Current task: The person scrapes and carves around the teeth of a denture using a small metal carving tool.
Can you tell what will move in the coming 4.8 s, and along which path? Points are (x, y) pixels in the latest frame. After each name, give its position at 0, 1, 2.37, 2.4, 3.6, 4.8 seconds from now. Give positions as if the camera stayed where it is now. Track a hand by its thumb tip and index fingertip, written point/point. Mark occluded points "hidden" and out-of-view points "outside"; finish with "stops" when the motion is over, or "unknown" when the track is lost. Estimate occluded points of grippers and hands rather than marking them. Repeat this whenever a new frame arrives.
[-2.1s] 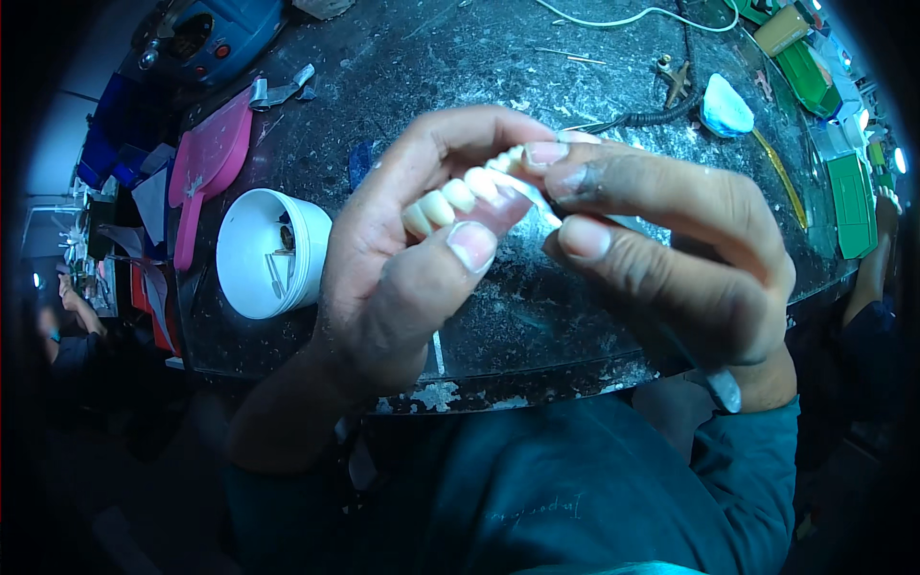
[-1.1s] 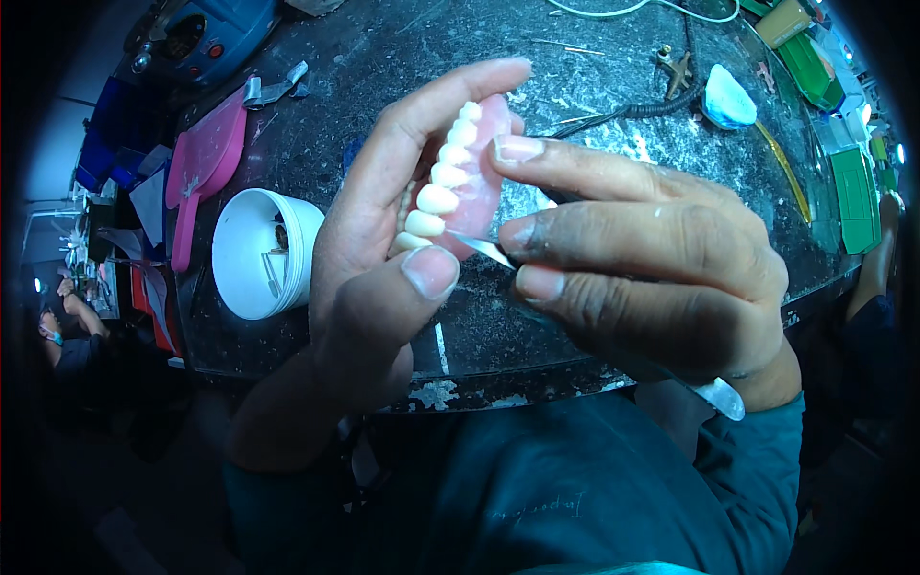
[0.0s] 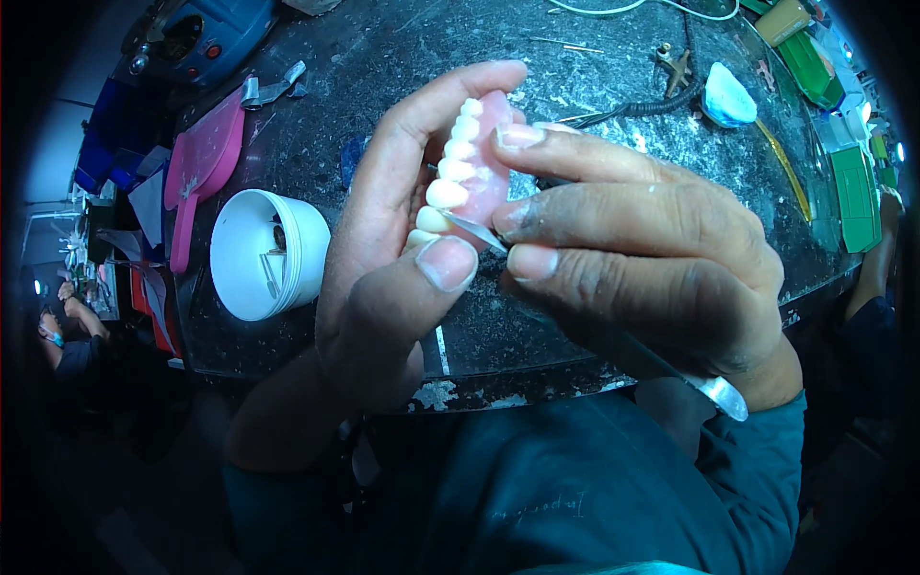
pink denture with white teeth: (469, 172) (483, 163) (478, 177) (478, 177) (475, 182) (476, 196)
metal carving tool: (604, 316) (572, 300) (610, 324) (610, 321) (610, 330) (616, 347)
left hand: (460, 264)/(493, 63) (462, 207)/(508, 104) (483, 245)/(500, 90) (487, 238)/(500, 93) (462, 265)/(491, 81) (519, 260)/(505, 95)
right hand: (504, 296)/(531, 259) (531, 258)/(532, 271) (518, 284)/(546, 256) (520, 281)/(545, 252) (511, 300)/(549, 264) (517, 296)/(545, 284)

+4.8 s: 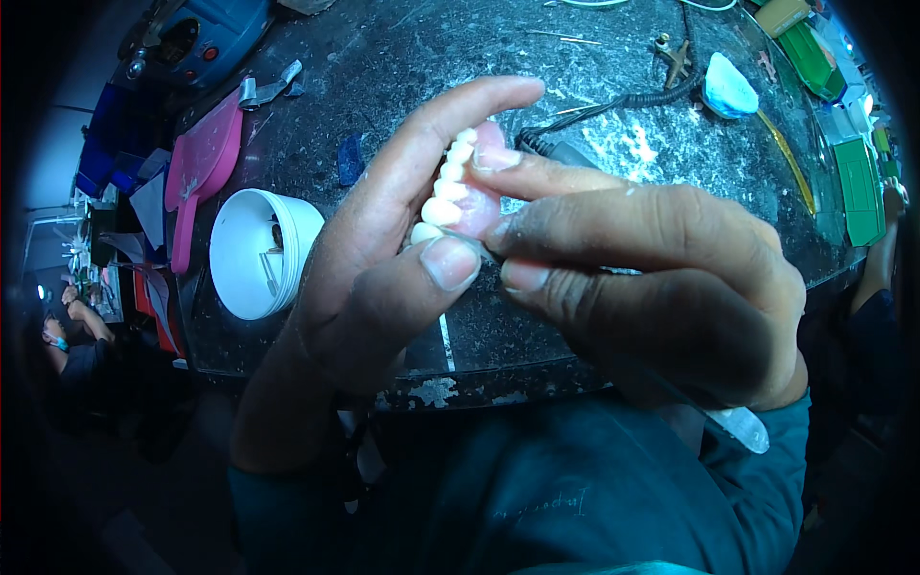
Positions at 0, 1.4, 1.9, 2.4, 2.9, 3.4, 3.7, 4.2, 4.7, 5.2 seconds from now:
pink denture with white teeth: (464, 191) (458, 204) (455, 210) (448, 211) (463, 212) (457, 208) (462, 208) (461, 206) (481, 210) (453, 223)
metal carving tool: (611, 345) (600, 347) (603, 345) (595, 339) (598, 304) (592, 347) (602, 335) (607, 343) (601, 336) (599, 329)
left hand: (501, 256)/(496, 89) (522, 307)/(451, 60) (512, 299)/(448, 75) (522, 282)/(474, 96) (527, 262)/(517, 127) (515, 281)/(471, 88) (524, 277)/(470, 90) (467, 275)/(516, 106) (519, 269)/(510, 110) (487, 306)/(507, 109)
right hand: (509, 293)/(534, 280) (508, 329)/(539, 298) (494, 300)/(556, 278) (491, 282)/(534, 272) (520, 275)/(534, 242) (505, 309)/(548, 277) (504, 308)/(558, 272) (495, 297)/(547, 289) (524, 286)/(526, 231) (529, 294)/(525, 274)

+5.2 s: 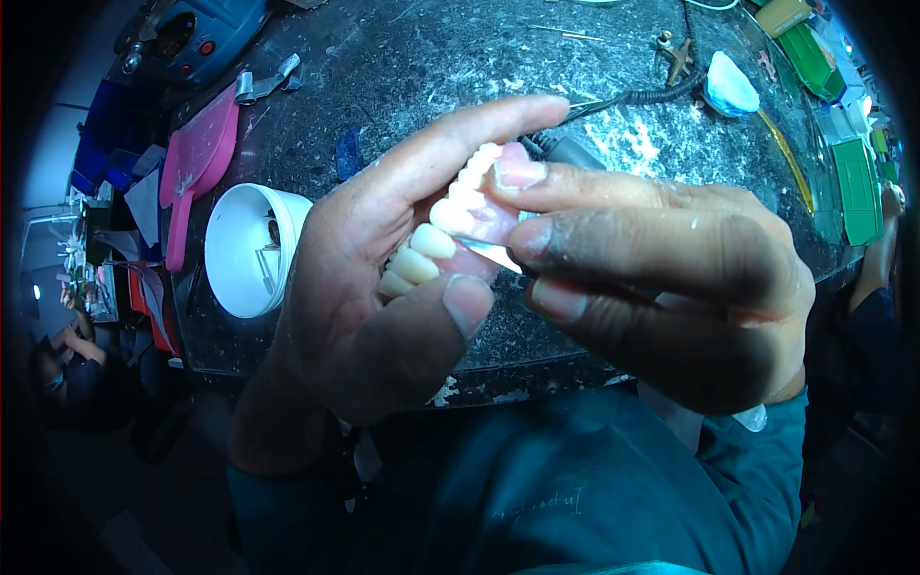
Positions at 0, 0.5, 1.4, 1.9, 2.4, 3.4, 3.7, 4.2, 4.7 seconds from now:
pink denture with white teeth: (463, 218) (472, 210) (467, 213) (467, 202) (426, 193) (409, 105) (398, 107) (384, 104) (395, 97)
metal carving tool: (611, 328) (616, 306) (616, 324) (608, 322) (701, 240) (702, 207) (690, 180) (701, 184) (697, 197)
left hand: (523, 307)/(512, 103) (548, 278)/(519, 111) (534, 294)/(511, 97) (528, 283)/(518, 104) (416, 221)/(497, 94) (441, 125)/(373, 90) (418, 130)/(369, 106) (382, 134)/(348, 93) (338, 137)/(365, 65)
right hand: (539, 292)/(538, 271) (540, 284)/(558, 268) (525, 295)/(555, 264) (524, 285)/(538, 255) (609, 164)/(631, 124) (581, 123)/(591, 82) (581, 110)/(587, 71) stops

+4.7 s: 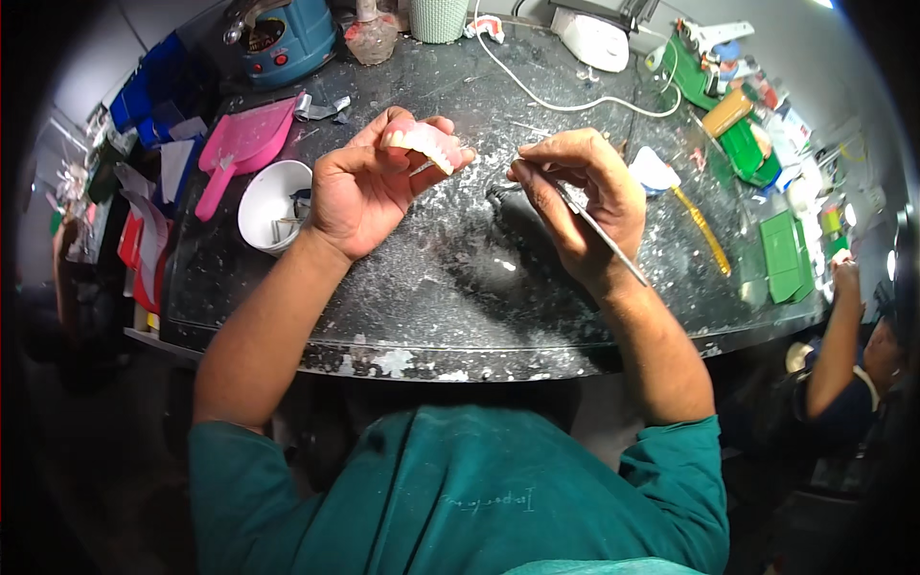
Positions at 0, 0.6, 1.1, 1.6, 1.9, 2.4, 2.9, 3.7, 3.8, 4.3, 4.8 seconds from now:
pink denture with white teeth: (424, 145) (426, 146) (424, 176) (436, 200) (439, 197) (445, 178) (450, 196) (441, 197) (436, 198) (436, 200) (432, 210)
metal carving tool: (588, 218) (588, 215) (587, 216) (578, 240) (581, 238) (565, 259) (547, 270) (536, 277) (531, 277) (535, 276) (532, 267)
left hand: (386, 157)/(412, 121) (401, 165)/(428, 125) (440, 208)/(464, 137) (488, 210)/(451, 157) (438, 159)/(438, 156) (455, 197)/(436, 157) (469, 226)/(476, 137) (463, 225)/(470, 157) (455, 227)/(469, 160) (454, 232)/(472, 171) (477, 234)/(471, 183)
right hand: (523, 171)/(529, 149) (523, 169)/(532, 146) (527, 179)/(535, 151) (528, 209)/(534, 182) (527, 203)/(532, 178) (512, 229)/(522, 193) (497, 246)/(511, 220) (489, 250)/(501, 225) (487, 251)/(498, 225) (481, 243)/(496, 226) (477, 248)/(493, 236)

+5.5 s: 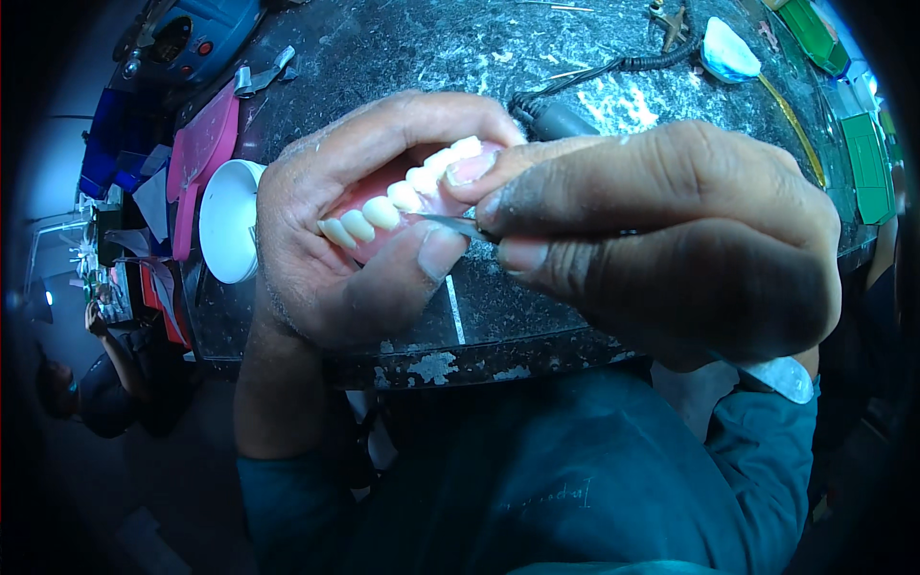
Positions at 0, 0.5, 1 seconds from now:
metal carving tool: (618, 302) (617, 313) (600, 316)
left hand: (448, 246)/(491, 129) (455, 252)/(489, 140) (454, 283)/(490, 161)
right hand: (518, 245)/(549, 252) (527, 264)/(542, 261) (517, 259)/(479, 198)

